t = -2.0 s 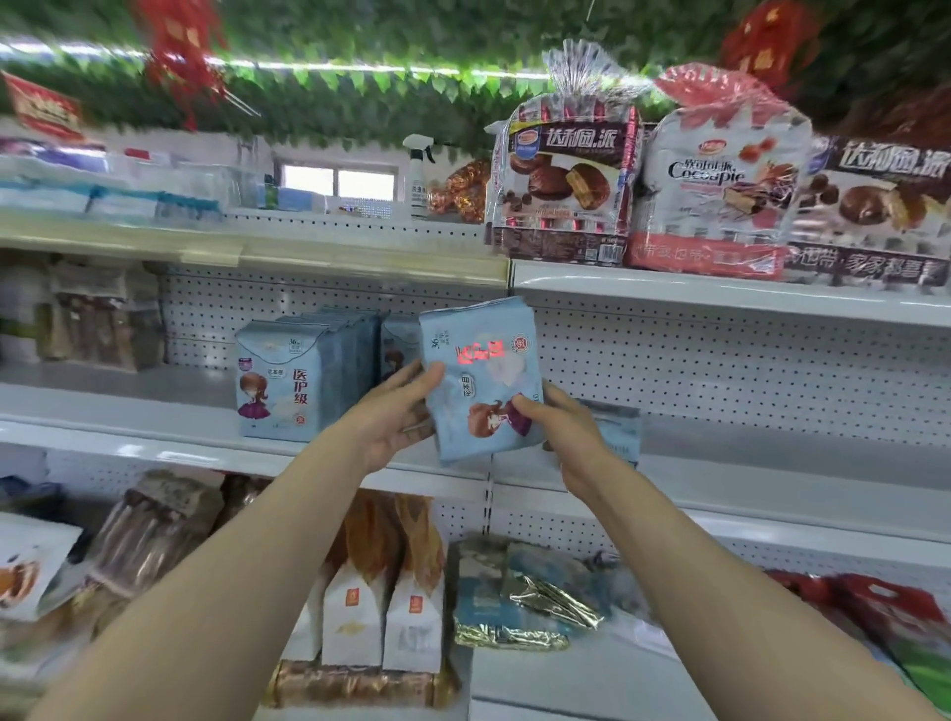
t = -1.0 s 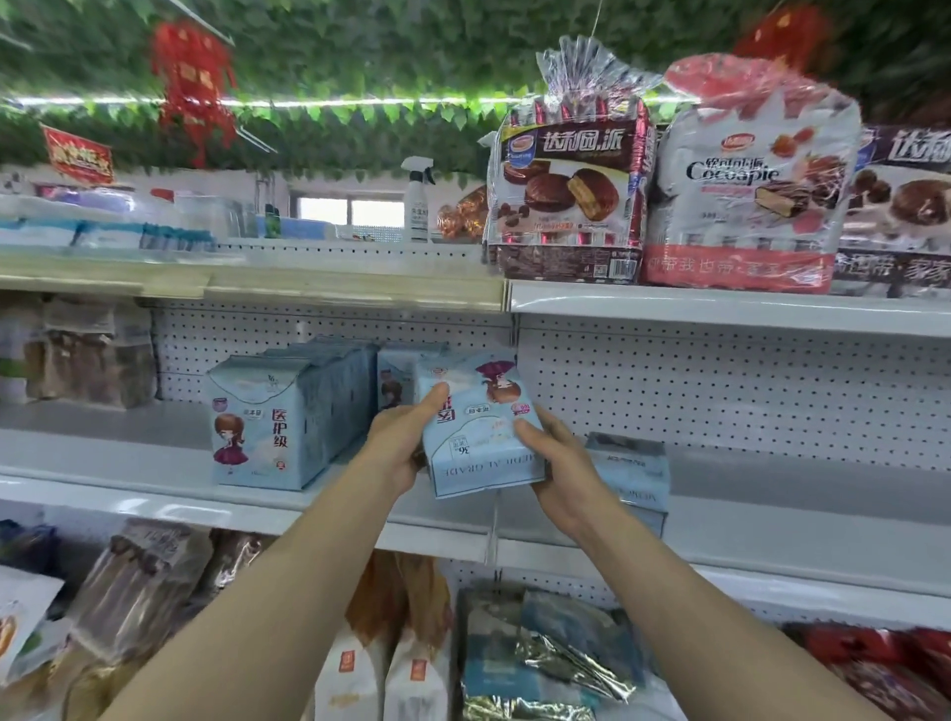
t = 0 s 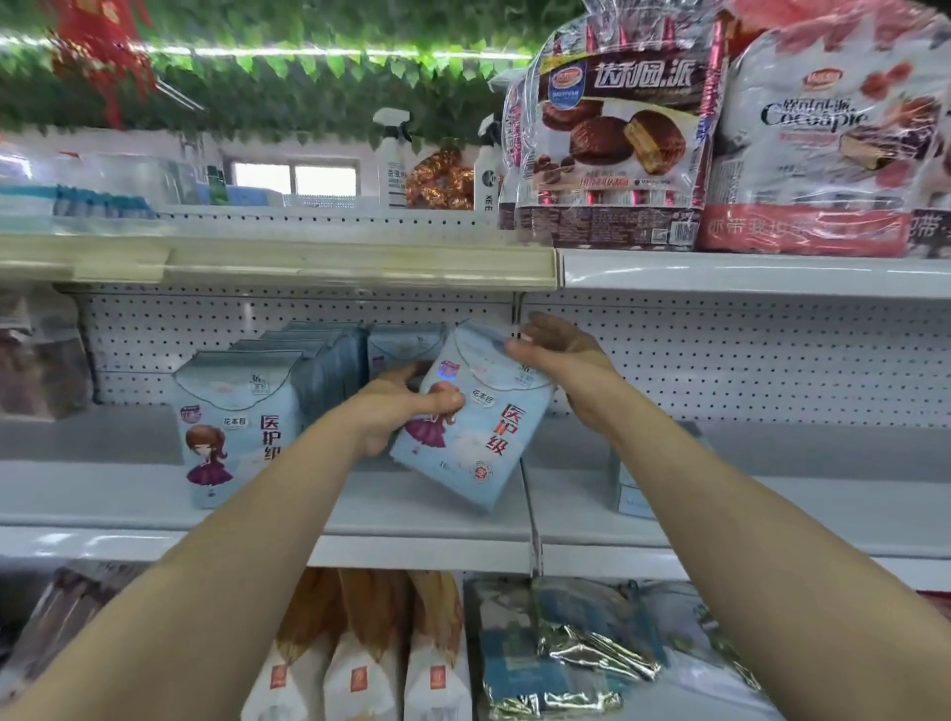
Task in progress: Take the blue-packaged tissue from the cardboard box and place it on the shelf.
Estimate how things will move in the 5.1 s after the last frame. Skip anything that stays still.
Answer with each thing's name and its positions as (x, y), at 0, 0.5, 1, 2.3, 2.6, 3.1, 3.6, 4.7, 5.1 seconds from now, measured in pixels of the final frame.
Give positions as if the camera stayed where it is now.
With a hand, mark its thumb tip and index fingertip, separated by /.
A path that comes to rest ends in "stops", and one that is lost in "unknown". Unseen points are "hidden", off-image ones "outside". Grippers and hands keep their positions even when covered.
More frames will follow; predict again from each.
light blue tissue pack: (473, 416) (424, 395) (400, 388) stops
light blue tissue pack: (639, 479) (639, 479) (639, 479) (657, 469) (663, 442) (636, 436) (607, 442) (544, 413) (490, 406)
left hand: (469, 408)/(448, 380) (409, 390)/(389, 380) (402, 405)/(367, 385) (625, 420)/(610, 450) (653, 446)/(625, 429) (653, 389)/(599, 399) (560, 380)/(600, 407) (542, 413)/(528, 374) (483, 404)/(466, 389)
right hand: (502, 347)/(524, 320) (443, 425)/(458, 401) (421, 417)/(427, 398) (697, 427)/(712, 446) (701, 456)/(694, 441) (664, 437)/(671, 388) (642, 418)/(662, 430) (570, 441)/(578, 410) (513, 415)/(513, 403)

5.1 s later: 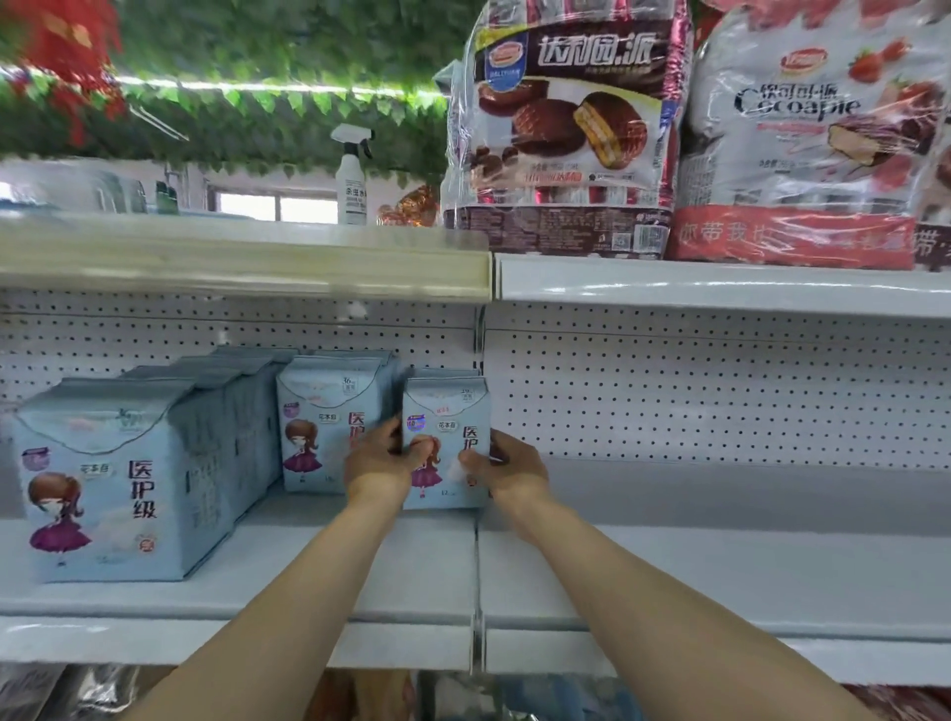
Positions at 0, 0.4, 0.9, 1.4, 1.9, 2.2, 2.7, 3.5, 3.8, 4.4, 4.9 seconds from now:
light blue tissue pack: (446, 443) (443, 433) (446, 431) (435, 417) (452, 431) stops
left hand: (431, 442)/(413, 424) (411, 430)/(404, 420) (412, 438)/(406, 430) (473, 461)/(444, 433) outside/(898, 469) outside outside outside outside outside outside
right hand: (467, 455)/(468, 440) (452, 455)/(471, 435) (455, 459)/(484, 432) (533, 465)/(555, 414) outside outside outside outside outside outside outside

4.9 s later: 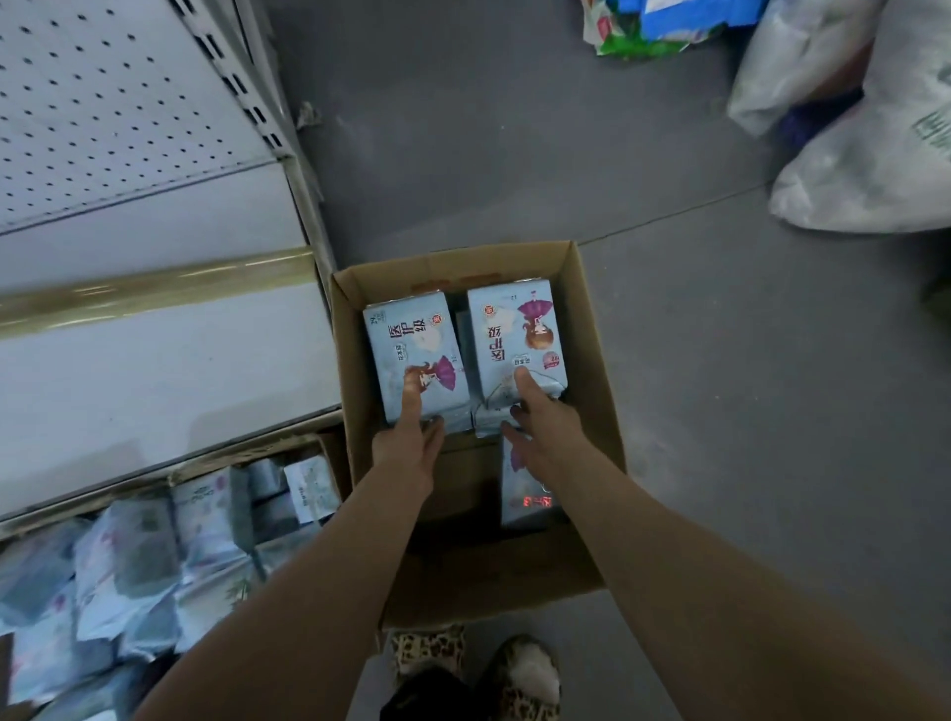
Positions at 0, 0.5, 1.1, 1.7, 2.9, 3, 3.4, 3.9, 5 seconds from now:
light blue tissue pack: (416, 357) (421, 349) (425, 381) (218, 491) hidden hidden hidden hidden hidden
light blue tissue pack: (516, 340) (514, 334) (529, 364) (528, 450) hidden hidden hidden hidden hidden
left hand: (424, 377)/(419, 404) (421, 376)/(412, 390) (423, 407)/(415, 427) (91, 664)/(175, 627) unknown
right hand: (510, 376)/(522, 389) (528, 360)/(535, 379) (528, 379)/(535, 394) (521, 592)/(517, 519) unknown

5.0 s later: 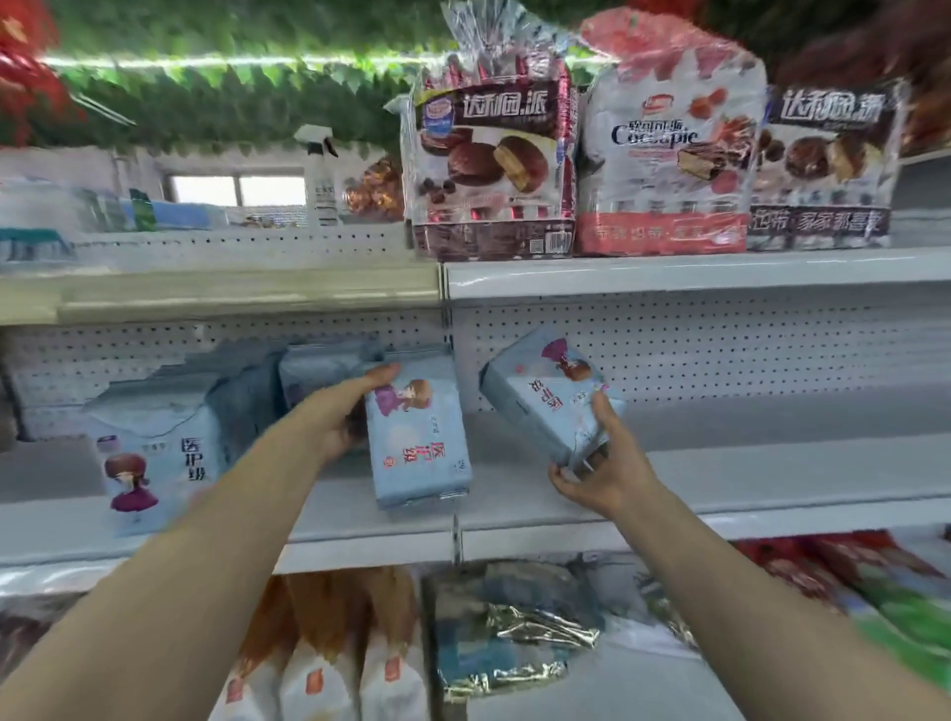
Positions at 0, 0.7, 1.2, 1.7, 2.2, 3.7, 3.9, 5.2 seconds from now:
light blue tissue pack: (418, 431) (433, 455) (439, 449) (456, 431) (456, 419) (416, 423) (416, 422) (403, 416)
light blue tissue pack: (550, 395) (566, 417) (551, 431) (556, 454) stops
left hand: (406, 374)/(399, 386) (412, 382)/(410, 404) (412, 379)/(409, 403) (429, 369)/(429, 390) (431, 353)/(428, 378) (394, 402)/(389, 403) (400, 403)/(387, 390) (403, 436)/(396, 412)
right hand: (586, 391)/(566, 418) (603, 389)/(596, 416) (566, 380)/(575, 403) (577, 391)/(599, 416) (480, 357)/(481, 380) (450, 425)/(472, 391) (451, 424)/(473, 384) (459, 395)/(444, 406)

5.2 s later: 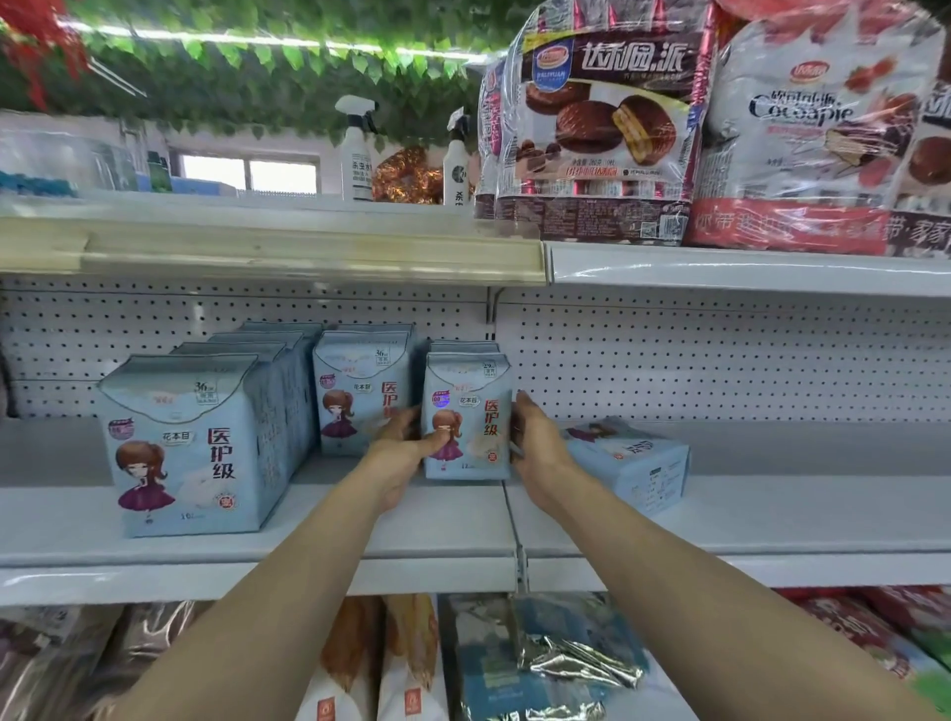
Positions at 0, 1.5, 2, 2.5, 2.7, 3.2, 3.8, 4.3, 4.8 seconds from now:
light blue tissue pack: (467, 416) (488, 398) stops
light blue tissue pack: (630, 465) (622, 486) (552, 438) (459, 456) (465, 448) (463, 447) (462, 447) (459, 447) (462, 430)
left hand: (450, 439)/(439, 411) (601, 430)/(578, 444) (532, 474)/(517, 438) (441, 481)/(416, 439) (444, 471)/(432, 443) (446, 471)/(450, 451) (453, 487)/(451, 452) (457, 481)/(452, 448) (466, 461)/(414, 419)
right hand: (516, 397)/(495, 408) (646, 461)/(648, 468) (597, 463)/(601, 414) (498, 477)/(509, 435) (498, 468)/(503, 447) (486, 432)/(472, 439) (485, 445)/(476, 443) (480, 454)/(483, 452) (546, 441)/(576, 421)

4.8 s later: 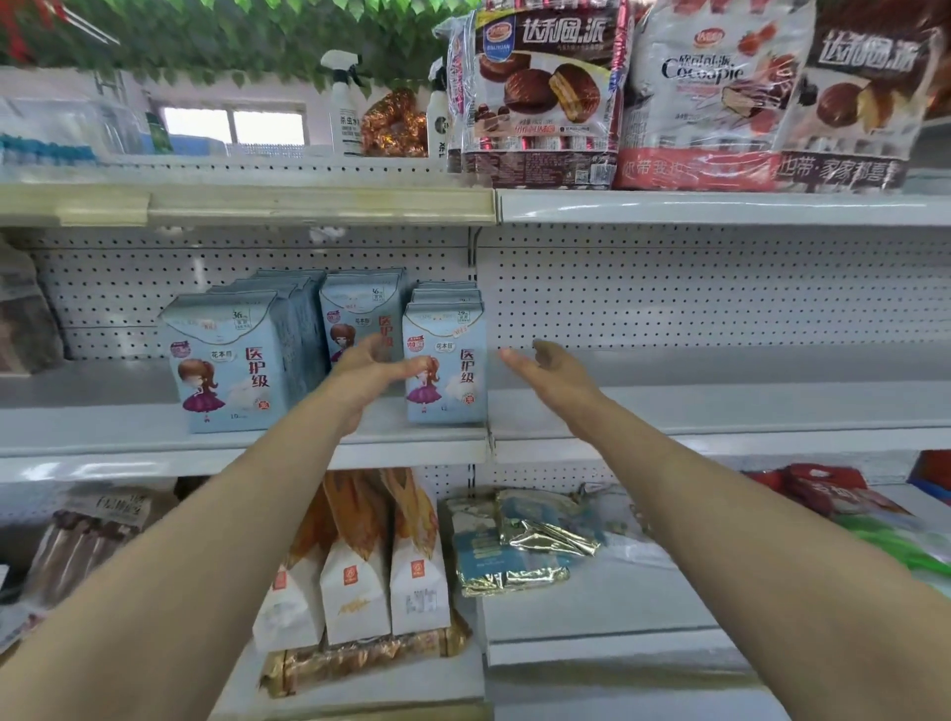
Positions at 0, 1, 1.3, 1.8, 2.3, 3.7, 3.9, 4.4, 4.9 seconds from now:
left hand: (442, 362)/(404, 339) outside outside outside outside outside outside outside outside
right hand: (503, 348)/(533, 338) outside outside outside outside outside outside outside outside

